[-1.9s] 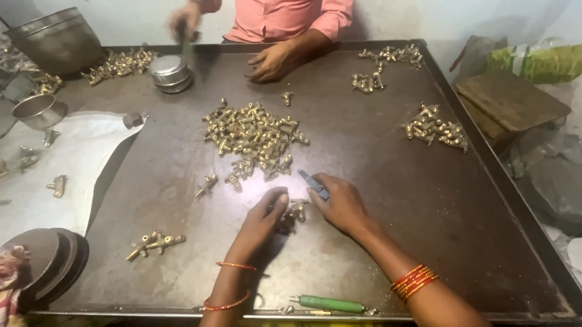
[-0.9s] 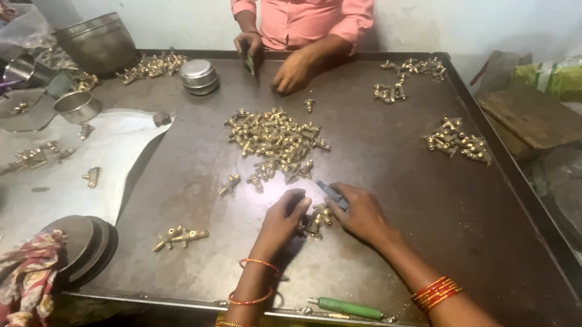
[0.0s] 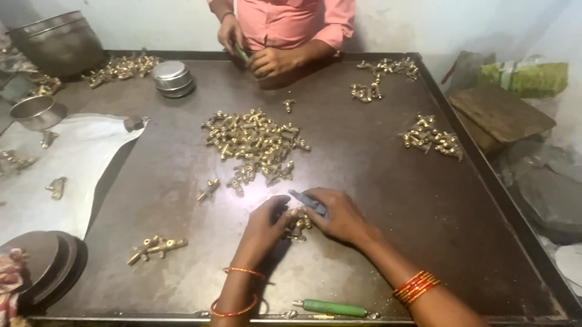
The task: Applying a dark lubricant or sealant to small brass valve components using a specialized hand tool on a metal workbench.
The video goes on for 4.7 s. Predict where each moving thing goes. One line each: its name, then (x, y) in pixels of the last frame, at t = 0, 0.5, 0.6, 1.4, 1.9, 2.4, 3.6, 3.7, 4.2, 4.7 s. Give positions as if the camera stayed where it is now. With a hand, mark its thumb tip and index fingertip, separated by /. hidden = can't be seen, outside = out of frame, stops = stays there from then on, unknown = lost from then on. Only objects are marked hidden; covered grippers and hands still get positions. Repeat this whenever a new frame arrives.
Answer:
blue cloth: (309, 203) (308, 203) (308, 203) (305, 208) (302, 206) (302, 203) (296, 200) (295, 200) (287, 194) (283, 191)
left hand: (294, 213)/(287, 199) (294, 213)/(287, 198) (295, 213)/(287, 198) (288, 204)/(287, 192) (271, 186)/(282, 187) (276, 187)/(286, 186) (277, 187)/(286, 183) (272, 186)/(282, 184) (234, 181)/(247, 174) (235, 181)/(238, 174)
right hand: (305, 209)/(304, 196) (303, 209)/(303, 196) (303, 209)/(302, 197) (298, 211)/(297, 196) (294, 214)/(293, 194) (297, 210)/(298, 193) (291, 208)/(293, 187) (291, 208)/(293, 186) (305, 207)/(296, 183) (298, 212)/(293, 188)

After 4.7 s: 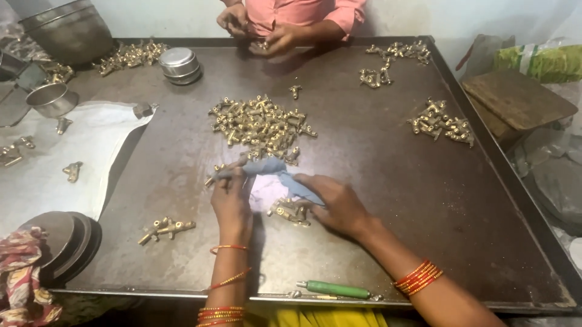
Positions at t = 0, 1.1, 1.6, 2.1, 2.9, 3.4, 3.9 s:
blue cloth: (286, 180) (308, 181) (311, 190) (318, 183) (338, 163) (370, 167) (394, 169)
left hand: (239, 169)/(243, 162) (273, 175)/(276, 166) (262, 169)/(284, 163) (246, 165)/(268, 156) (250, 168)/(265, 166) (256, 171)/(269, 170) (259, 171)/(272, 171)
right hand: (302, 200)/(297, 176) (301, 197)/(307, 156) (303, 195)/(310, 172) (310, 188)/(315, 164) (334, 163)/(346, 137) (347, 161)/(359, 132) (341, 168)/(346, 145)

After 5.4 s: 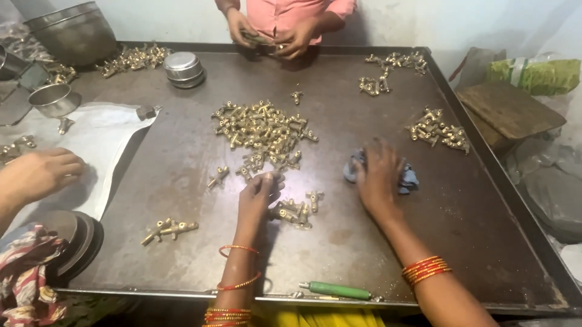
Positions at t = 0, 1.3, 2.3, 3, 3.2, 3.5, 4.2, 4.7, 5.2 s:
blue cloth: (387, 174) (351, 168) (372, 246) (342, 260) (342, 261) (314, 293) hidden hidden (305, 318)
brass valve body: hidden hidden (219, 246) (236, 248) (232, 250) (244, 253) hidden hidden hidden
left hand: (269, 175)/(279, 175) (291, 177)/(294, 164) (286, 267)/(287, 248) (227, 250)/(229, 233) (225, 250)/(226, 237) (237, 256)/(234, 238) (257, 283)/(276, 263) (285, 277)/(299, 258) (277, 265)/(288, 238)
right hand: (354, 165)/(363, 146) (357, 168)/(370, 138) (365, 243)/(369, 232) (343, 258)/(348, 239) (340, 259)/(343, 239) (312, 298)/(306, 272) (287, 314)/(285, 301) (297, 305)/(295, 290) (302, 308)/(295, 303)

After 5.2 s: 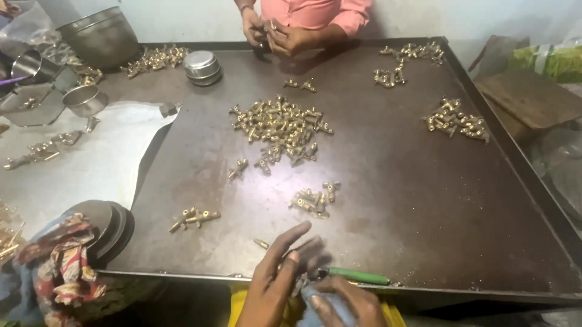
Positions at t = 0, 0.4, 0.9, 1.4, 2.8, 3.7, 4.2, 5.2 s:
blue cloth: (323, 307) (363, 270) (354, 297) (356, 293) (358, 261) (380, 272) (366, 267) (367, 270)
brass valve body: hidden hidden hidden hidden (318, 310) (301, 310) hidden hidden
small brass valve spindle: (261, 243) (261, 243) hidden hidden hidden (337, 285) hidden hidden
left hand: (295, 253)/(305, 228) (239, 273)/(255, 243) (271, 247)/(267, 250) (259, 243)/(256, 237) (333, 288)/(332, 280) (323, 287)/(314, 279) (360, 321)/(356, 322) (344, 308)/(342, 312)
right hand: (320, 298)/(313, 293) (350, 280)/(353, 251) (351, 303)/(347, 289) (359, 303)/(356, 287) (367, 243)/(361, 240) (395, 241)/(379, 241) (354, 257)/(353, 255) (356, 266)/(359, 255)

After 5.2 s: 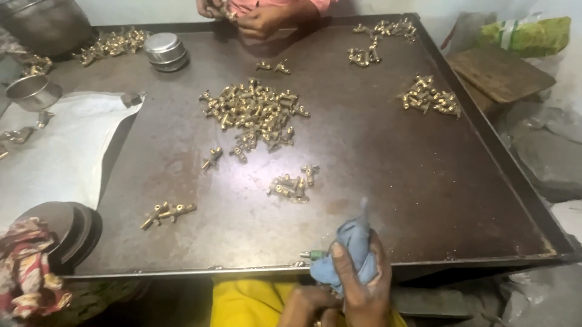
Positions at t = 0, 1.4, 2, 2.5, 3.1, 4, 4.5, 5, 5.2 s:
blue cloth: (348, 253) (343, 242) (306, 278) (310, 296) (324, 297) (335, 270) (345, 254) (356, 269) (344, 284)
brass valve body: hidden (261, 274) hidden hidden (279, 252) (299, 284) (302, 278) (283, 263) (283, 269)
small brass valve spindle: hidden (262, 226) (289, 223) (295, 213) (314, 223) (319, 234) (322, 240) (331, 248) (318, 270)
left hand: (327, 292)/(325, 296) (261, 244)/(256, 237) (279, 225)/(286, 211) (289, 221)/(293, 210) (297, 224)/(298, 217) (300, 251)/(300, 246) (319, 256)/(323, 252) (281, 243)/(281, 218) (269, 243)/(282, 221)
right hand: (338, 249)/(340, 238) (354, 221)/(351, 213) (299, 288)/(307, 272) (313, 278)/(311, 272) (327, 270)/(312, 273) (321, 268)/(327, 250) (334, 257)/(332, 241) (342, 260)/(339, 251) (334, 284)/(333, 266)

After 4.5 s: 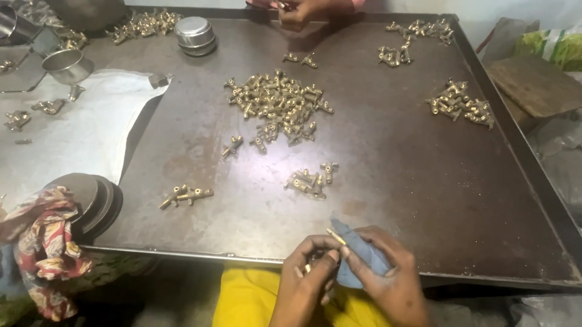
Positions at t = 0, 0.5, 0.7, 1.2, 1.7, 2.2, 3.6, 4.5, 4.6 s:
blue cloth: (360, 254) (370, 271) (356, 284) (346, 296) (349, 286) (382, 230) (313, 274) (432, 116) (442, 117)
brass valve body: (314, 274) (296, 257) (295, 263) (303, 275) (316, 277) (288, 217) (250, 163) stops
small brass valve spindle: (336, 237) (345, 247) (329, 267) (318, 276) (321, 288) hidden hidden hidden hidden
left hand: (333, 253)/(337, 250) (295, 237)/(296, 211) (282, 235)/(297, 214) (299, 243)/(316, 223) (307, 249)/(319, 226) (298, 224)/(283, 202) (279, 240)/(291, 233) (239, 204)/(233, 197) (239, 204)/(232, 196)
right hand: (348, 256)/(347, 239) (355, 260)/(353, 250) (344, 283)/(345, 265) (330, 292)/(335, 273) (330, 289)/(339, 261) (366, 225)/(374, 216) (332, 285)/(316, 273) (395, 129)/(404, 110) (369, 186)/(372, 170)

